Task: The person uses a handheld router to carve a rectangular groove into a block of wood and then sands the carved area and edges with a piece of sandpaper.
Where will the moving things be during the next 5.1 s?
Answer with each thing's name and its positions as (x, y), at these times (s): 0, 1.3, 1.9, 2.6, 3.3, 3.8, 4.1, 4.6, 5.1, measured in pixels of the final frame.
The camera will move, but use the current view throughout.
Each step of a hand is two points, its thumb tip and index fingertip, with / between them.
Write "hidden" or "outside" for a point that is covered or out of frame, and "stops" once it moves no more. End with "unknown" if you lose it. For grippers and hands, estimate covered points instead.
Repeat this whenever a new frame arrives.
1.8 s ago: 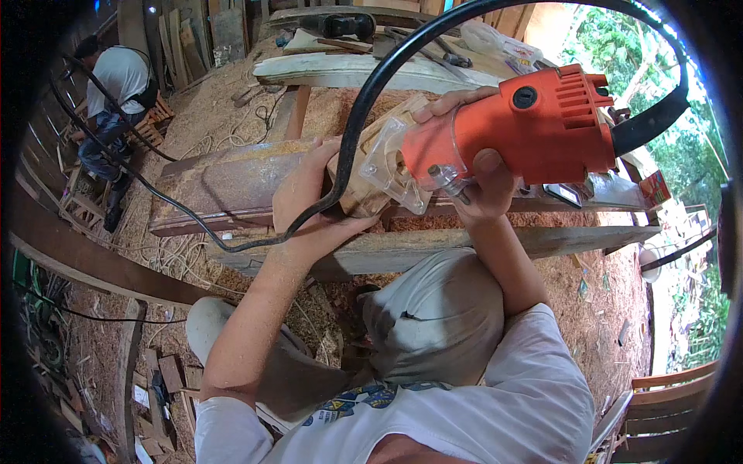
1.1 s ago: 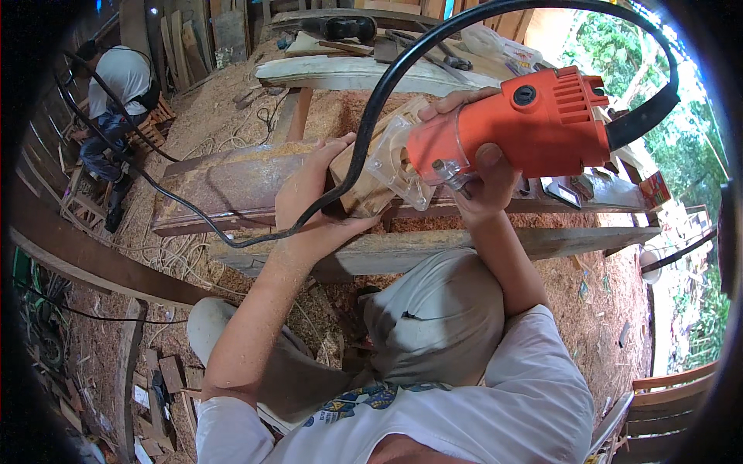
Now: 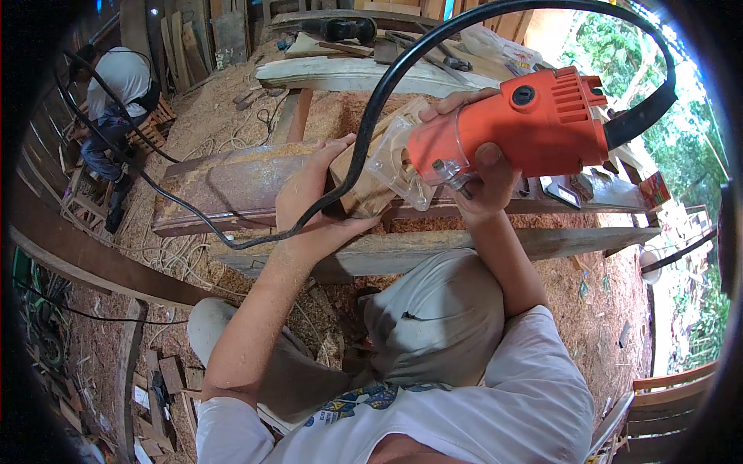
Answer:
orange handheld router: (511, 132) (511, 129) (512, 126) (511, 124) (512, 122) (511, 120) (510, 117) stops
right hand: (482, 147)/(466, 94) (490, 132)/(474, 89) (482, 133)/(475, 86) (484, 124)/(475, 92) (486, 120)/(486, 85) (481, 122)/(493, 86) (483, 119)/(486, 82) (480, 118)/(494, 84) (481, 114)/(489, 78)

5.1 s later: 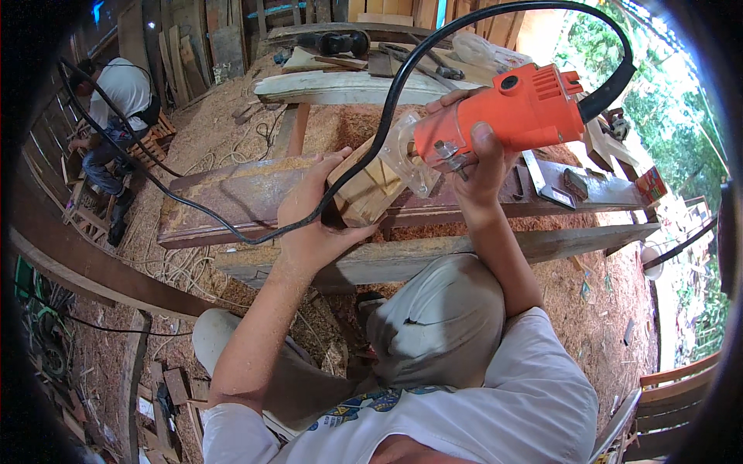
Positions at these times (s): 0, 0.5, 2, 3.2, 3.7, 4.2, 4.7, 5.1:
orange handheld router: (496, 119) (493, 116) (497, 119) (488, 113) (480, 108) (476, 103) (470, 100) (466, 96)
right hand: (470, 122)/(478, 87) (466, 120)/(470, 85) (472, 122)/(479, 89) (454, 111)/(460, 85) (445, 108)/(451, 82) (440, 103)/(449, 71) (435, 100)/(438, 77) (431, 99)/(436, 73)

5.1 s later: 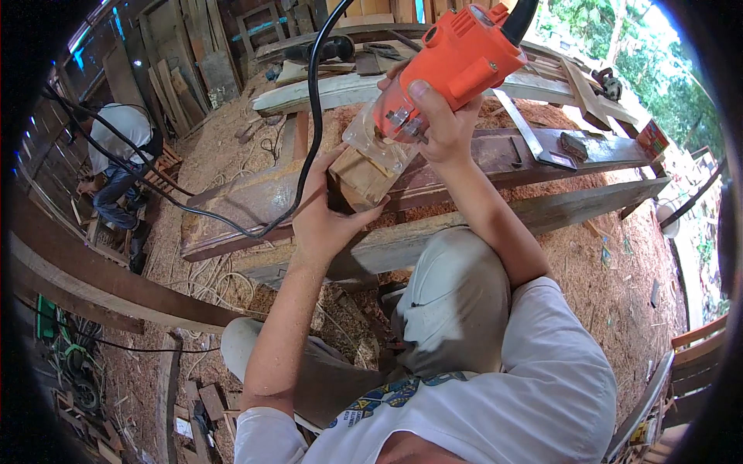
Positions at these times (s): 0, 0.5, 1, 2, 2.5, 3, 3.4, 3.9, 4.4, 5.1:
orange handheld router: (443, 77) (441, 74) (441, 73) (512, 89) (497, 49) (394, 58) (380, 63) (370, 61) stops
grooved wooden block: (369, 168) (368, 170) (368, 169) (372, 160) (389, 154) (375, 165) (373, 167) stops
left hand: (382, 199)/(337, 144) (380, 200)/(338, 147) (382, 197)/(336, 146) (360, 187)/(328, 134) (380, 185)/(364, 139) (365, 197)/(331, 132) (361, 195)/(325, 139) stops
right hand: (411, 84)/(412, 61) (408, 83)/(409, 58) (406, 81)/(409, 52) (499, 80)/(482, 61) (509, 23)/(475, 9) (372, 43)/(370, 38) (351, 63)/(356, 52) (339, 68)/(343, 48) (333, 70)/(337, 42) (333, 73)/(337, 47)

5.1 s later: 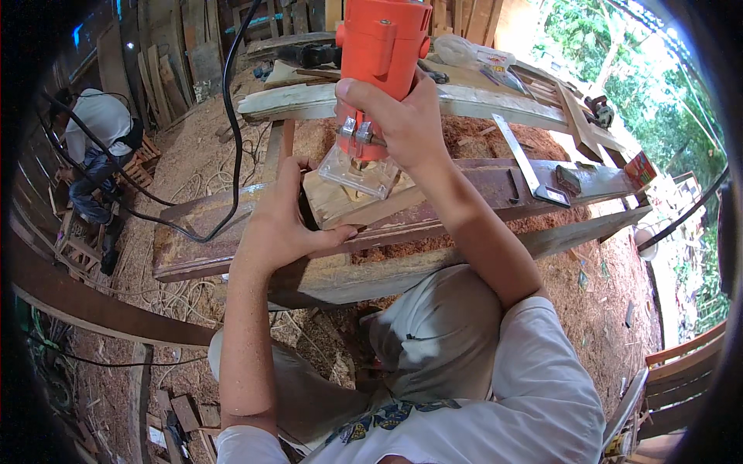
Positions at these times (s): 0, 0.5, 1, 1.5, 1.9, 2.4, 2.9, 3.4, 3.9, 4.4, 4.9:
orange handheld router: (375, 79) (374, 78) (377, 78) (384, 80) (387, 78) (378, 77) (389, 79) (396, 82) (522, 99) (542, 134) (456, 114)
grooved wooden block: (362, 198) (361, 199) (363, 198) (364, 198) (365, 197) (365, 196) (364, 197) (364, 196) (371, 189) (356, 185) (344, 181)
right hand: (337, 88)/(343, 56) (337, 88)/(344, 61) (340, 85)/(346, 53) (346, 88)/(352, 58) (347, 86)/(356, 61) (341, 83)/(345, 51) (349, 88)/(359, 60) (356, 90)/(362, 58) (517, 82)/(493, 60) (551, 123)/(521, 85) (404, 124)/(413, 92)

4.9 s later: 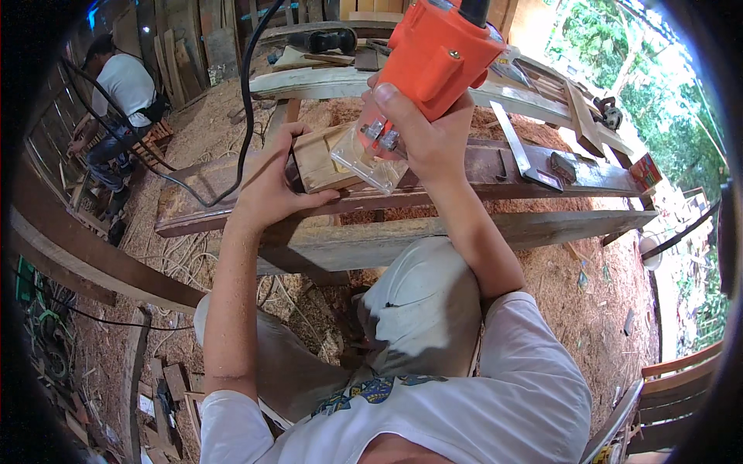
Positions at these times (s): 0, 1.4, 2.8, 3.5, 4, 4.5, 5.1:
orange handheld router: (425, 81) (440, 81) (258, 208) (221, 145) (233, 140) (226, 151) (218, 156)
left hand: (331, 191)/(307, 126) (328, 178)/(307, 117) (193, 183)/(179, 102) (131, 182)/(171, 153) (161, 165)/(184, 152) (148, 154)/(172, 139) (139, 158)/(169, 142)
right hand: (374, 88)/(388, 64) (403, 76)/(405, 48) (249, 236)/(247, 194) (179, 138)/(203, 138) (196, 145)/(218, 146) (201, 158)/(220, 149) (195, 175)/(226, 158)

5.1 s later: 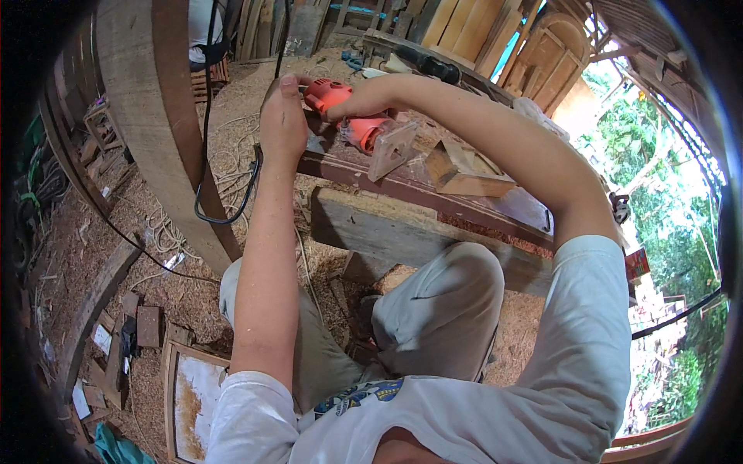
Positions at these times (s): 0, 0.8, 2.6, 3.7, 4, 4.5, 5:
orange handheld router: (354, 118) (349, 122) (336, 123) stops
small metal wrench: hidden hidden (438, 363) (551, 298) (556, 233) (549, 226) (549, 226)
left hand: (288, 71)/(306, 78) (338, 111)/(338, 96) (515, 262)/(516, 237) (535, 292)/(523, 277) (543, 233)/(543, 228) (538, 222)/(542, 207) (545, 234)/(552, 215)
right hand: (321, 122)/(344, 124) (348, 115)/(364, 113) (438, 358)/(440, 358) (546, 302)/(552, 294) (556, 234)/(561, 224) (555, 220)/(553, 215) (573, 234)/(580, 230)

